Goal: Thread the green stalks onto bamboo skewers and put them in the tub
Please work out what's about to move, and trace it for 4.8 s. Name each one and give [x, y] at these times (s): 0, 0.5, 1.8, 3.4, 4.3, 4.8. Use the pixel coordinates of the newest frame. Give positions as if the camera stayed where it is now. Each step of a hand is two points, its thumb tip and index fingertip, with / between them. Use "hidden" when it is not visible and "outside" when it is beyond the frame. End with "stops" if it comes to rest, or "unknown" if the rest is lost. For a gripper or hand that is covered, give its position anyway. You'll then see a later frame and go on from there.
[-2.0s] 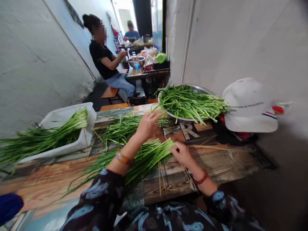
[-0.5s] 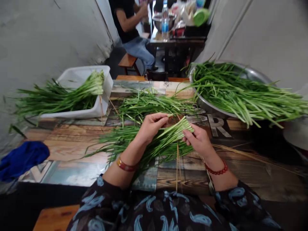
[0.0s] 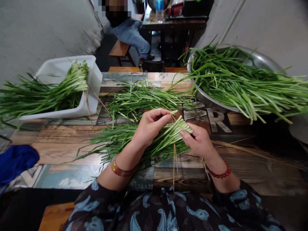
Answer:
single green stalk: [170, 114] [166, 111] [169, 114] [169, 116] [173, 125] hidden
left hand: [174, 116]/[174, 116] [168, 112]/[171, 113] [169, 116]/[170, 114] [172, 119]/[172, 121] [178, 128]/[181, 127] [151, 105]/[153, 103]

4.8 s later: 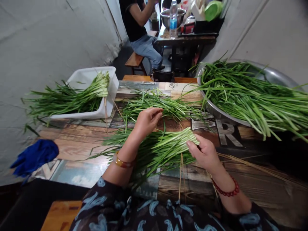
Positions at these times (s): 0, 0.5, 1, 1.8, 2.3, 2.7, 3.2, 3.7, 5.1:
skewered bunch of green stalks: [167, 146] [171, 144] [171, 143] [175, 146] [175, 146] [175, 146] [175, 146] [175, 146] [170, 148]
single green stalk: hidden [181, 101] [178, 101] [180, 124] [179, 122] [179, 123] [178, 122] [178, 123] [183, 129]
left hand: [162, 113]/[164, 111] [180, 106]/[181, 107] [179, 103]/[179, 105] [182, 125]/[180, 126] [181, 125]/[179, 125] [181, 125]/[178, 126] [180, 125]/[179, 124] [180, 125]/[179, 126] [188, 135]/[184, 139]
right hand: [187, 142]/[191, 150] [187, 140]/[189, 147] [188, 140]/[190, 147] [188, 142]/[188, 146] [189, 143]/[187, 147] [188, 142]/[191, 149] [188, 143]/[191, 150] [187, 143]/[190, 150] [185, 139]/[187, 140]

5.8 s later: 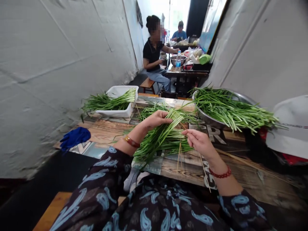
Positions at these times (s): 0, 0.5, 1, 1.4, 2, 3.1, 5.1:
skewered bunch of green stalks: [160, 133] [152, 140] [26, 68] [91, 100] [108, 104] [101, 100] [114, 96]
left hand: [174, 123]/[173, 123] [157, 131]/[163, 131] [89, 123]/[97, 124] [105, 124]/[109, 124] [131, 107]/[129, 112] [119, 96]/[121, 99] [143, 115]/[143, 108]
right hand: [186, 135]/[181, 134] [176, 142]/[176, 143] [48, 87]/[64, 101] [115, 96]/[113, 100] [136, 112]/[135, 114] [138, 108]/[137, 109] [196, 137]/[192, 136]

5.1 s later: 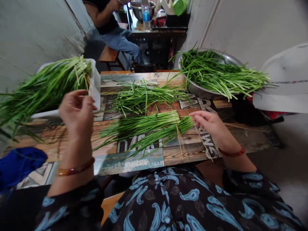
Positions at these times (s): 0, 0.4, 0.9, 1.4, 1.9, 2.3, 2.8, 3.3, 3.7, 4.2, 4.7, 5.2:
skewered bunch of green stalks: [147, 125] [140, 124] [151, 126] [155, 127] [158, 133] [156, 133] [154, 132] [150, 131] [151, 131] [157, 132] [159, 133] [159, 134]
single green stalk: hidden hidden hidden hidden hidden hidden [165, 90] [167, 83] [168, 96] [170, 101] stops
left hand: [118, 106]/[113, 95] [166, 119]/[168, 114] [170, 114]/[170, 112] [176, 109]/[170, 107] [170, 112]/[170, 114] [160, 98]/[160, 99] [164, 92]/[166, 92] [167, 85]/[168, 87] [168, 96]/[168, 99] [172, 103]/[170, 106] [171, 104]/[170, 106] [169, 105]/[170, 107]
right hand: [194, 117]/[189, 116] [177, 135]/[180, 136] [177, 130]/[179, 132] [178, 113]/[177, 116] [176, 113]/[176, 118] [177, 114]/[177, 120] [176, 114]/[179, 121] stops

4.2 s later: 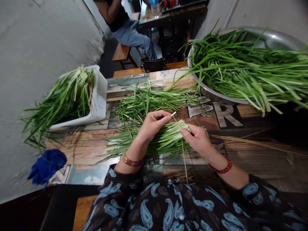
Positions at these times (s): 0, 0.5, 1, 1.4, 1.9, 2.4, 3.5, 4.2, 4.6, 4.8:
single green stalk: hidden hidden hidden hidden hidden hidden hidden [170, 104] [167, 105] [168, 111]
left hand: [173, 118]/[172, 120] [173, 118]/[173, 120] [171, 118]/[173, 120] [172, 119]/[173, 122] [175, 122]/[177, 125] [175, 124]/[176, 125] [170, 101]/[171, 103] [170, 107]/[170, 108] [168, 107]/[168, 108] [169, 114]/[169, 115]

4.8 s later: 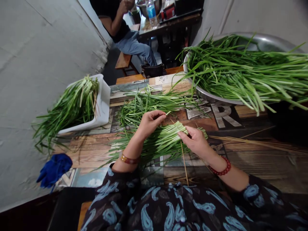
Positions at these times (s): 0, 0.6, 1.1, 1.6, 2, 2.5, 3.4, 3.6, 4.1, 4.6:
skewered bunch of green stalks: [164, 137] [168, 139] [168, 139] [169, 139] [169, 139] [169, 139] [150, 136] [140, 142] [123, 146] hidden
single green stalk: [167, 114] [171, 118] [171, 118] [172, 118] [171, 119] [175, 122] hidden hidden hidden hidden
left hand: [167, 117]/[167, 117] [172, 121]/[171, 122] [171, 119]/[170, 122] [169, 120]/[170, 123] [169, 120]/[169, 124] [172, 126]/[175, 126] [165, 120]/[160, 124] [160, 131]/[156, 122] [139, 158]/[137, 130] [126, 145]/[127, 138]
right hand: [178, 133]/[181, 138] [179, 133]/[179, 136] [179, 132]/[179, 136] [179, 132]/[180, 136] [179, 133]/[181, 138] [179, 131]/[184, 138] [182, 135]/[177, 133] [182, 138]/[179, 136] [167, 184]/[163, 166] unknown

